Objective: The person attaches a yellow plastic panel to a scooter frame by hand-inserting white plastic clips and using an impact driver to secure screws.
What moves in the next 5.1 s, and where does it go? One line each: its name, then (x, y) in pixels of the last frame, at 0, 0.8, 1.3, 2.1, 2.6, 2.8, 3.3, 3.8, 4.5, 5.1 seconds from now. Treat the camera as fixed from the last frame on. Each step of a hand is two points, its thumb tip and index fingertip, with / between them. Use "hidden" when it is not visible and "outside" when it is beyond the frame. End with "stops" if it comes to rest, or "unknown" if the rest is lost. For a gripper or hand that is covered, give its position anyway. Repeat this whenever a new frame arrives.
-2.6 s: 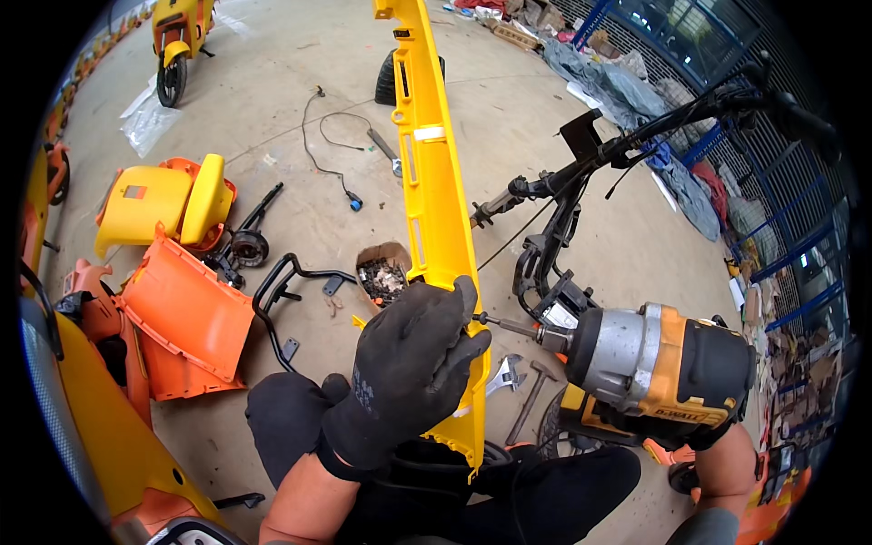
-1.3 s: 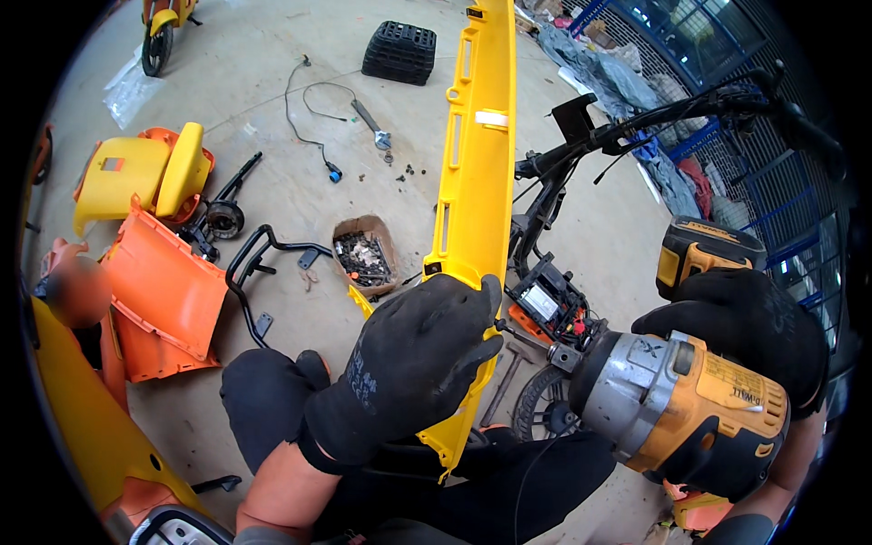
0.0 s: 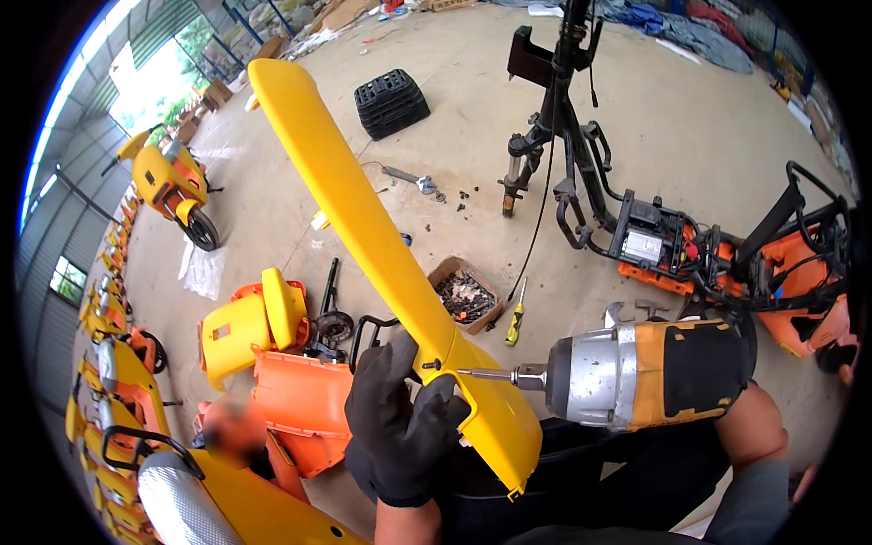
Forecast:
long yellow plastic panel: (386, 266) (402, 259) (401, 260) (412, 263) (414, 253) (414, 254) (420, 252) (403, 276) (393, 278) (397, 268)
yellow and black DeWalt impact driver: (643, 375) (637, 383) (642, 387) (641, 398) (644, 399) (643, 396) (650, 392) (561, 300) (570, 336) (490, 362)
small black screw: (432, 365) (449, 371) (453, 373) (461, 381) (461, 377) (462, 377) (464, 376) (436, 366) (430, 360) (458, 350)
left hand: (446, 382)/(399, 339) (463, 392)/(416, 342) (471, 389)/(423, 345) (471, 390)/(432, 344) (466, 393)/(428, 345) (468, 393)/(430, 346) (464, 393)/(431, 346) (446, 387)/(398, 340) (442, 380)/(392, 332) (469, 365)/(429, 324)
right hand: (603, 398)/(576, 374) (632, 424)/(598, 377) (642, 371)/(606, 375) (604, 445)/(577, 395) (606, 439)/(578, 396) (606, 437)/(578, 394) (611, 417)/(590, 387) (548, 317)/(552, 292) (583, 329)/(562, 326) (507, 344)/(495, 315)

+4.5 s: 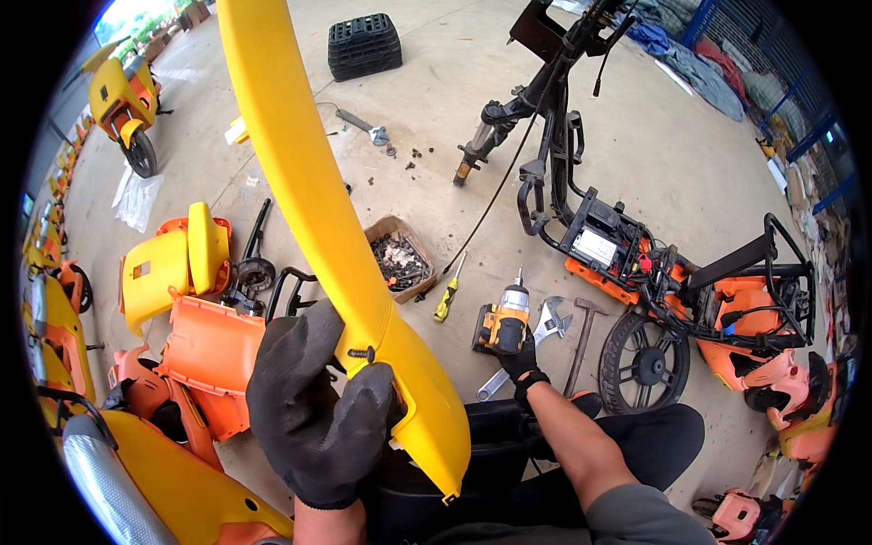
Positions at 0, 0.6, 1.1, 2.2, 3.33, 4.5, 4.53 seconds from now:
long yellow plastic panel: (327, 238) (334, 226) (321, 229) (345, 224) (350, 221) (353, 239) (351, 240)
yellow and black DeWalt impact driver: (507, 324) (444, 372) hidden hidden hidden hidden hidden
small black screw: (362, 354) (403, 351) (408, 358) hidden hidden hidden hidden
left hand: (375, 380)/(316, 313) (414, 369)/(368, 313) (424, 382)/(377, 325) (433, 378)/(406, 321) (442, 380)/(415, 325) (434, 386)/(413, 330) (433, 384)/(408, 330)
right hand: (522, 319)/(500, 312) (470, 353)/(459, 312) (435, 381)/(421, 341) (446, 376)/(442, 349) (459, 376)/(455, 346) (452, 397)/(458, 376) (452, 391)/(459, 368)

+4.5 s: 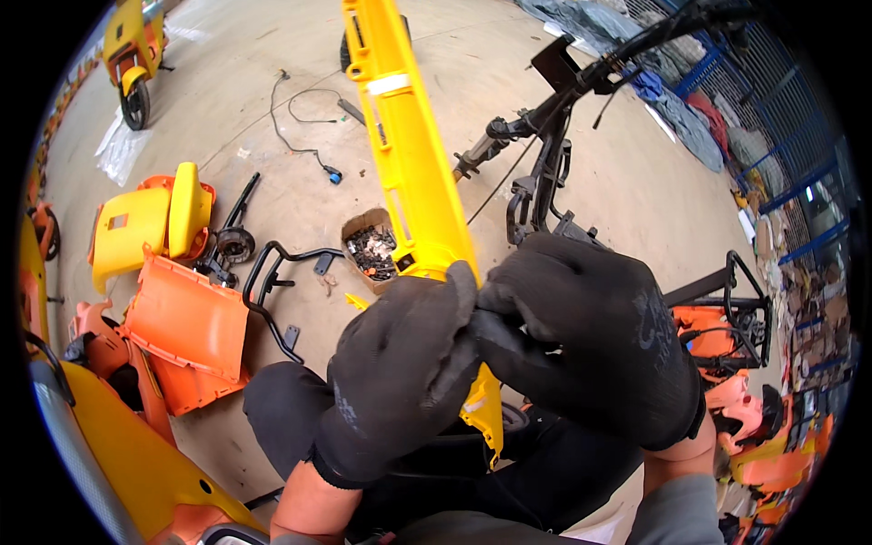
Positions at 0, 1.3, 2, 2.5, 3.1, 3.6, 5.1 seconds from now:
long yellow plastic panel: (420, 191) (324, 174) (323, 171) (363, 171) (366, 174) (365, 181) (382, 213)
yellow and black DeWalt impact driver: hidden (513, 292) (662, 321) (661, 368) (682, 372) (688, 366) (678, 354)
small black screw: hidden (386, 263) (412, 288) (455, 298) hidden hidden (495, 335)
left hand: (464, 334)/(467, 271) (401, 282)/(366, 229) (448, 308)/(422, 258) (454, 318)/(437, 265) (478, 335)/(466, 279) (485, 344)/(470, 302) (477, 352)/(477, 311)
right hand: (496, 330)/(509, 305) (497, 294)/(498, 288) (623, 360)/(616, 315) (624, 391)/(605, 341) (630, 399)/(606, 348) (635, 402)/(610, 350) (627, 392)/(598, 345)

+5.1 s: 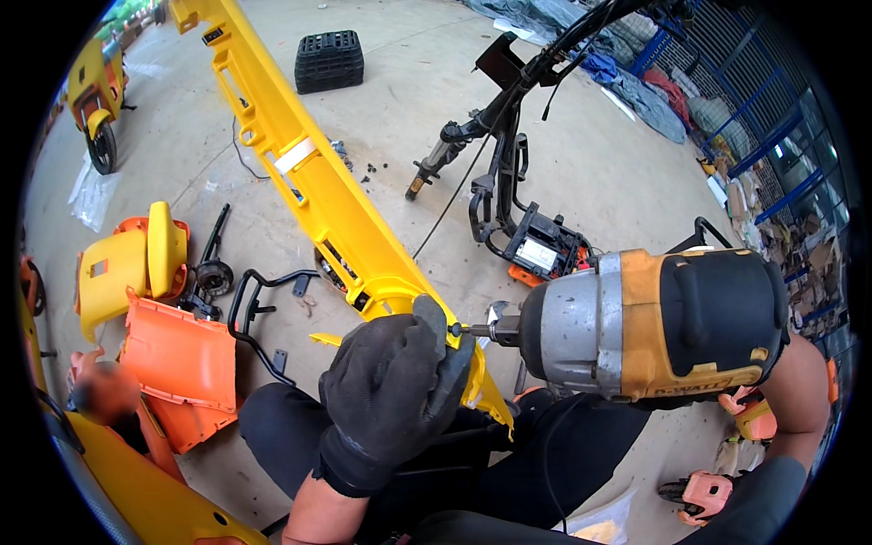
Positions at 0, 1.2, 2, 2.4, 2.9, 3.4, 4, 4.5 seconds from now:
long yellow plastic panel: (341, 232) (504, 204) (429, 194) (376, 207) (372, 215) (355, 254) (305, 249) (338, 220)
yellow and black DeWalt impact driver: (643, 324) (655, 260) (478, 277) (437, 298) (461, 302) (445, 265) (449, 294) (470, 315)
small black screw: (456, 328) (509, 253) (429, 259) (365, 287) (363, 315) (332, 337) (301, 313) (409, 285)
left hand: (445, 347)/(434, 308) (479, 280)/(499, 226) (439, 287)/(438, 233) (382, 313)/(366, 262) (384, 332)/(356, 289) (352, 360)/(321, 314) (321, 338)/(291, 288) (412, 310)/(403, 263)
right hand: (599, 368)/(560, 326) (629, 290)/(617, 252) (475, 315)/(483, 262) (449, 342)/(455, 291) (470, 345)/(469, 298) (450, 273)/(453, 245) (453, 288)/(456, 281) (465, 324)/(465, 314)

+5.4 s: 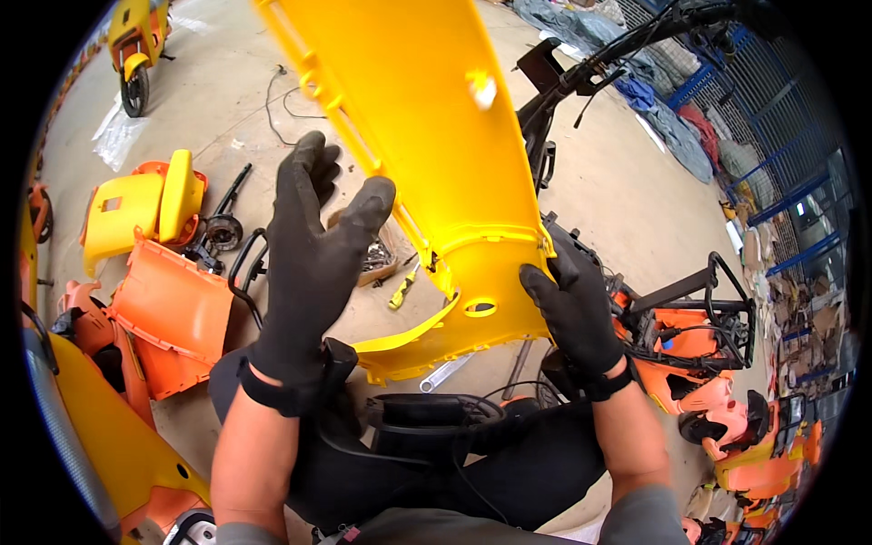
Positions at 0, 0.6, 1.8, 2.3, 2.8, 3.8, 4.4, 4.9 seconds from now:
long yellow plastic panel: (450, 177) (489, 189) (276, 154) (223, 175) (244, 171) (321, 135) (381, 191) (415, 197)
small black screw: hidden hidden (379, 266) (290, 308) (304, 295) (346, 262) (414, 282) hidden
left hand: (384, 194)/(335, 142) (480, 182)/(463, 174) (310, 191)/(273, 142) (258, 177)/(239, 161) (294, 201)/(272, 168) (370, 172)/(326, 125) (445, 220)/(382, 170) (474, 246)/(430, 187)
right hand: (526, 272)/(521, 241) (522, 258)/(516, 235) (377, 285)/(385, 248) (314, 334)/(336, 285) (329, 325)/(341, 279) (346, 292)/(363, 268) (402, 296)/(405, 276) (414, 292)/(416, 274)

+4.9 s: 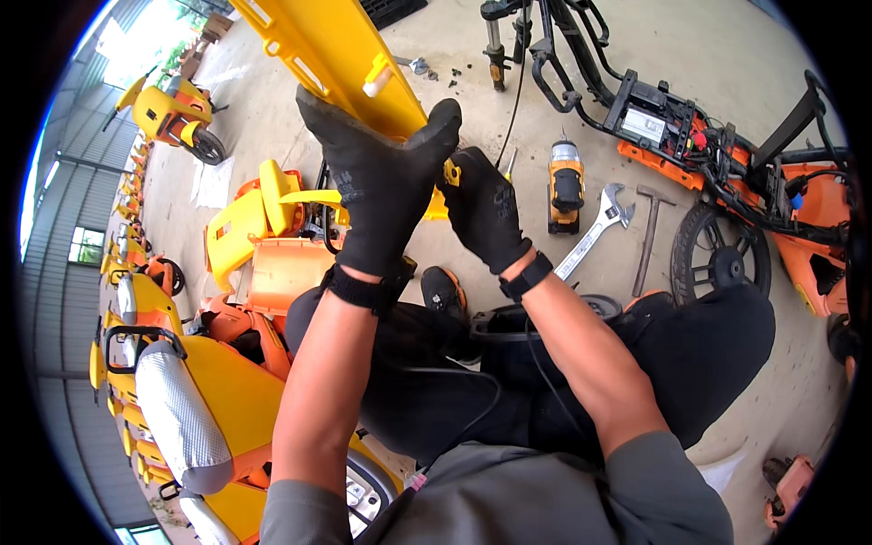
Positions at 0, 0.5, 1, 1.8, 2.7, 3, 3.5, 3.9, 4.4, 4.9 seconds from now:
long yellow plastic panel: (375, 95) (445, 94) (445, 265) (536, 234) (392, 288) (282, 219) (282, 266) (219, 228) (216, 147) (317, 63)
small black screw: hidden hidden hidden hidden hidden hidden hidden (293, 238) (238, 189) (369, 160)
left hand: (445, 108)/(348, 82) (472, 156)/(456, 149) (446, 227)/(447, 210) (481, 208)/(487, 192) (433, 211)/(441, 193) (326, 212)/(326, 199) (330, 264)/(291, 242) (249, 219)/(239, 209) (194, 124)/(223, 120) (338, 79)/(349, 82)
right hand: (446, 182)/(442, 164) (485, 186)/(488, 177) (480, 229)/(478, 218) (528, 217)/(525, 211) (467, 214)/(461, 213) (396, 201)/(393, 207) (345, 239)/(354, 233) (301, 253)/(309, 236) (313, 247)/(311, 206) (394, 246)/(405, 218)

